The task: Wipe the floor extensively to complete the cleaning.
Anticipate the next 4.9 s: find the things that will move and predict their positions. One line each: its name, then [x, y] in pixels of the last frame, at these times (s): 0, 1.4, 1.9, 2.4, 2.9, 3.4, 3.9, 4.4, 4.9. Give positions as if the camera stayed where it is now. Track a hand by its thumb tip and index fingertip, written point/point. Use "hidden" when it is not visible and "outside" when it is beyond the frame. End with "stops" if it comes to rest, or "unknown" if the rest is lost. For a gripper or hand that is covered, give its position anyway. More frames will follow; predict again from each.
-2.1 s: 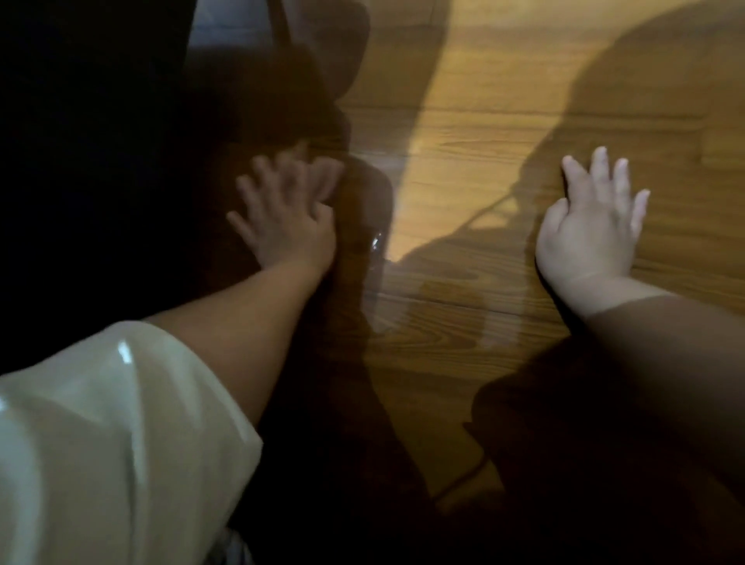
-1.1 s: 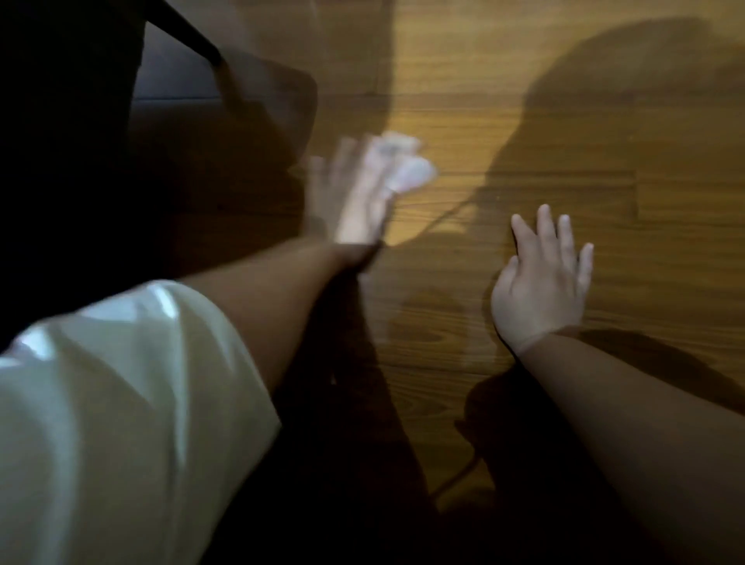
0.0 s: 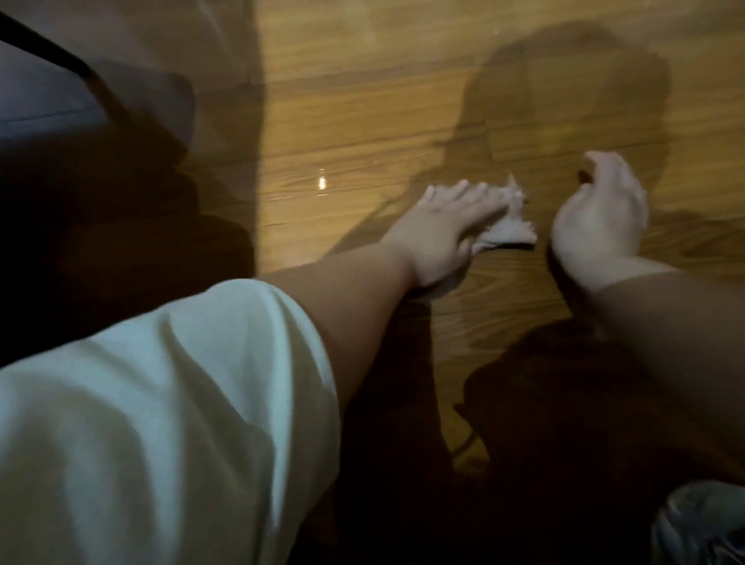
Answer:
small pink wavy-patterned cleaning cloth: [501, 217] [457, 106] [400, 179] [307, 354] [369, 507] outside outside hidden hidden
left hand: [466, 241]/[494, 205] [325, 245]/[280, 178] [217, 307]/[205, 270] [263, 328]/[273, 325] [350, 498]/[354, 497] outside unknown
right hand: [588, 187]/[592, 151] [434, 129]/[429, 95] [372, 189]/[378, 145] [287, 334]/[282, 320] [397, 474]/[392, 468] outside unknown

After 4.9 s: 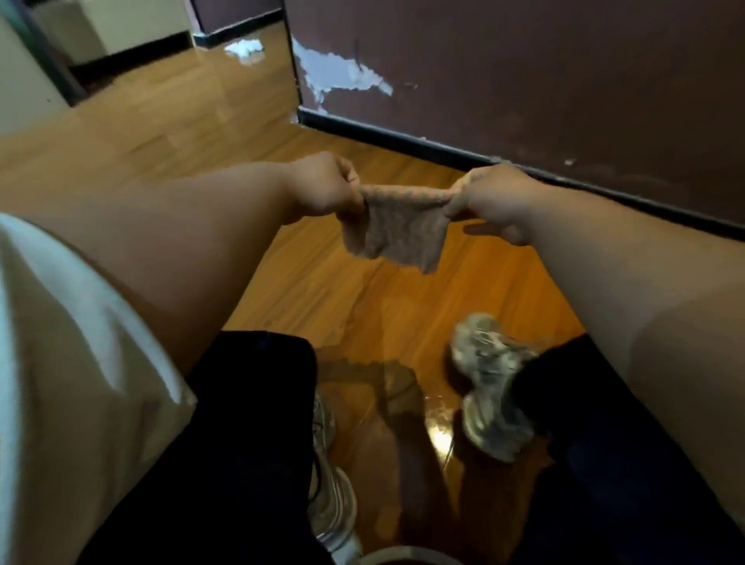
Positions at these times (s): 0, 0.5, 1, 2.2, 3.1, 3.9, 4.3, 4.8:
small pink wavy-patterned cleaning cloth: [398, 224] [499, 279] [563, 317] outside outside outside outside outside
left hand: [360, 210]/[357, 202] [483, 251]/[483, 246] [545, 299]/[524, 283] outside outside outside outside outside
right hand: [440, 214]/[442, 200] [534, 269]/[527, 269] [587, 316]/[586, 316] outside outside outside outside outside

